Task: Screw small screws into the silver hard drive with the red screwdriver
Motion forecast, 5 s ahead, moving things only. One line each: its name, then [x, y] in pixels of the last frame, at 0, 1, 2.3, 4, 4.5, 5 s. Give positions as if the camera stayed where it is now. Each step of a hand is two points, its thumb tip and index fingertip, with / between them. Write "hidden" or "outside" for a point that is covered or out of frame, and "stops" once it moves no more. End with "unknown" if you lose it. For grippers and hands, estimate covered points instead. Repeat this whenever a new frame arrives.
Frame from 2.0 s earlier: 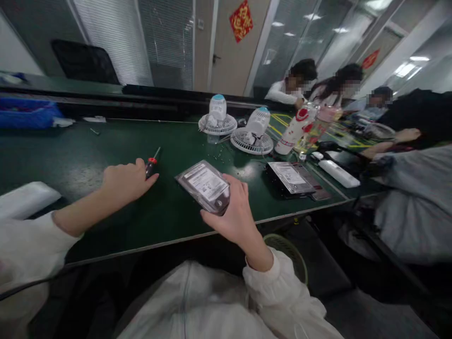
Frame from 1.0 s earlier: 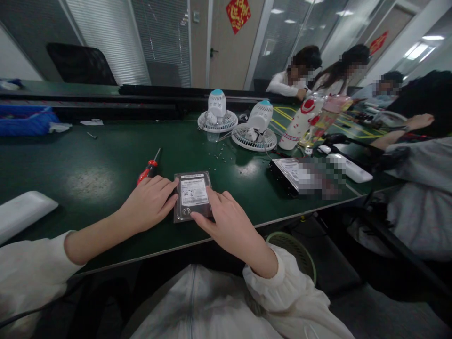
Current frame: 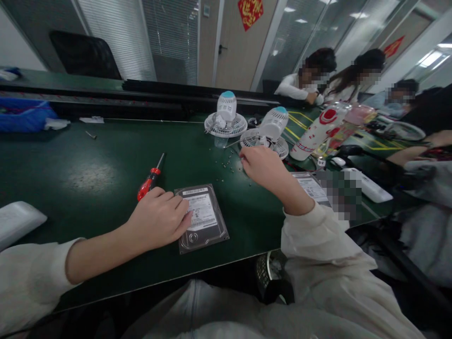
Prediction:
red and black screwdriver: [153, 177] [153, 177] [153, 177] [257, 105] [233, 131] [229, 132]
left hand: [192, 210]/[180, 213] [187, 214]/[186, 193] [189, 213]/[187, 193] [206, 206]/[206, 200] [216, 208]/[221, 191] [216, 207]/[220, 190]
right hand: [236, 168]/[242, 158] [225, 174]/[228, 166] [210, 183]/[211, 183] [258, 85]/[265, 48] [229, 119]/[231, 90] [225, 123]/[228, 95]

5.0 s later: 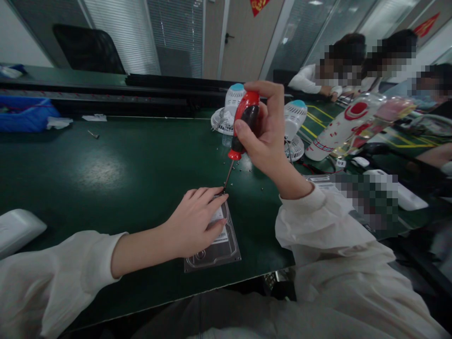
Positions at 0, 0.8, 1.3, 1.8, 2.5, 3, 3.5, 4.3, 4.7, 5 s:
right hand: [238, 123]/[242, 89] [245, 116]/[235, 90] [236, 116]/[235, 98] [247, 113]/[225, 79] [256, 102]/[235, 91] [243, 114]/[224, 83] [245, 112]/[225, 77] [244, 112]/[227, 85] [247, 114]/[225, 82] [239, 117]/[229, 96]

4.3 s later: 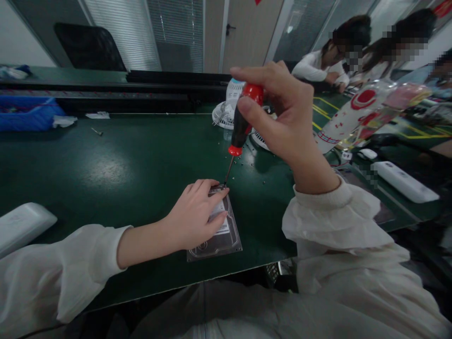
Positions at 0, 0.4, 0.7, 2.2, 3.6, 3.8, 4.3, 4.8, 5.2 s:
right hand: [243, 100]/[225, 73] [246, 103]/[224, 70] [238, 106]/[228, 85] [249, 100]/[224, 74] [240, 106]/[226, 70] [243, 104]/[225, 82] [246, 99]/[228, 65] [242, 102]/[227, 65] [248, 99]/[224, 65]

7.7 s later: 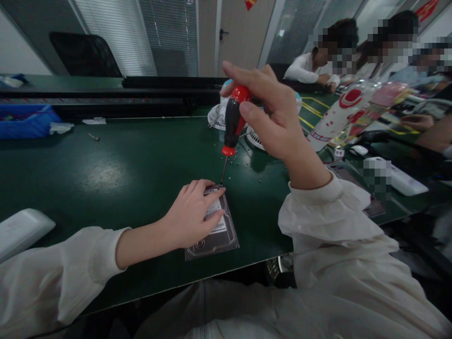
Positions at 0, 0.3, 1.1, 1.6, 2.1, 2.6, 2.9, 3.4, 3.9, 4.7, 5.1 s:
right hand: [238, 102]/[217, 71] [240, 101]/[219, 74] [236, 107]/[215, 73] [236, 105]/[222, 78] [237, 107]/[221, 76] [233, 105]/[226, 85] [234, 102]/[225, 92] [238, 103]/[221, 72] [234, 108]/[216, 81] [241, 102]/[219, 80] [238, 105]/[219, 69]

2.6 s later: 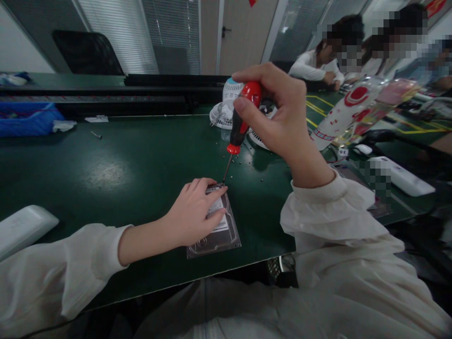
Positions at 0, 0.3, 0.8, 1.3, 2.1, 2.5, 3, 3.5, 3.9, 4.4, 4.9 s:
right hand: [237, 102]/[229, 82] [238, 98]/[228, 89] [242, 100]/[225, 68] [238, 105]/[220, 78] [245, 98]/[223, 77] [242, 102]/[223, 65] [243, 102]/[219, 76] [243, 103]/[220, 70] [232, 109]/[218, 72] [234, 107]/[218, 79] [229, 112]/[228, 95]

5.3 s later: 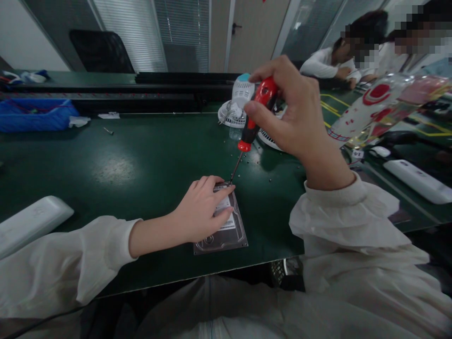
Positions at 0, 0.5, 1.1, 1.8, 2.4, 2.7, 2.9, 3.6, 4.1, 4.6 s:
red and black screwdriver: [253, 124] [260, 125] [262, 125] [258, 123] [260, 126] [257, 125] [257, 126] [259, 126] [258, 125] [256, 123]
right hand: [246, 105]/[246, 89] [251, 105]/[254, 95] [251, 104]/[256, 102] [253, 100]/[250, 99] [259, 104]/[251, 96] [259, 102]/[260, 97] [253, 103]/[257, 104] [251, 108]/[245, 98] [257, 105]/[248, 90] [254, 102]/[243, 88]

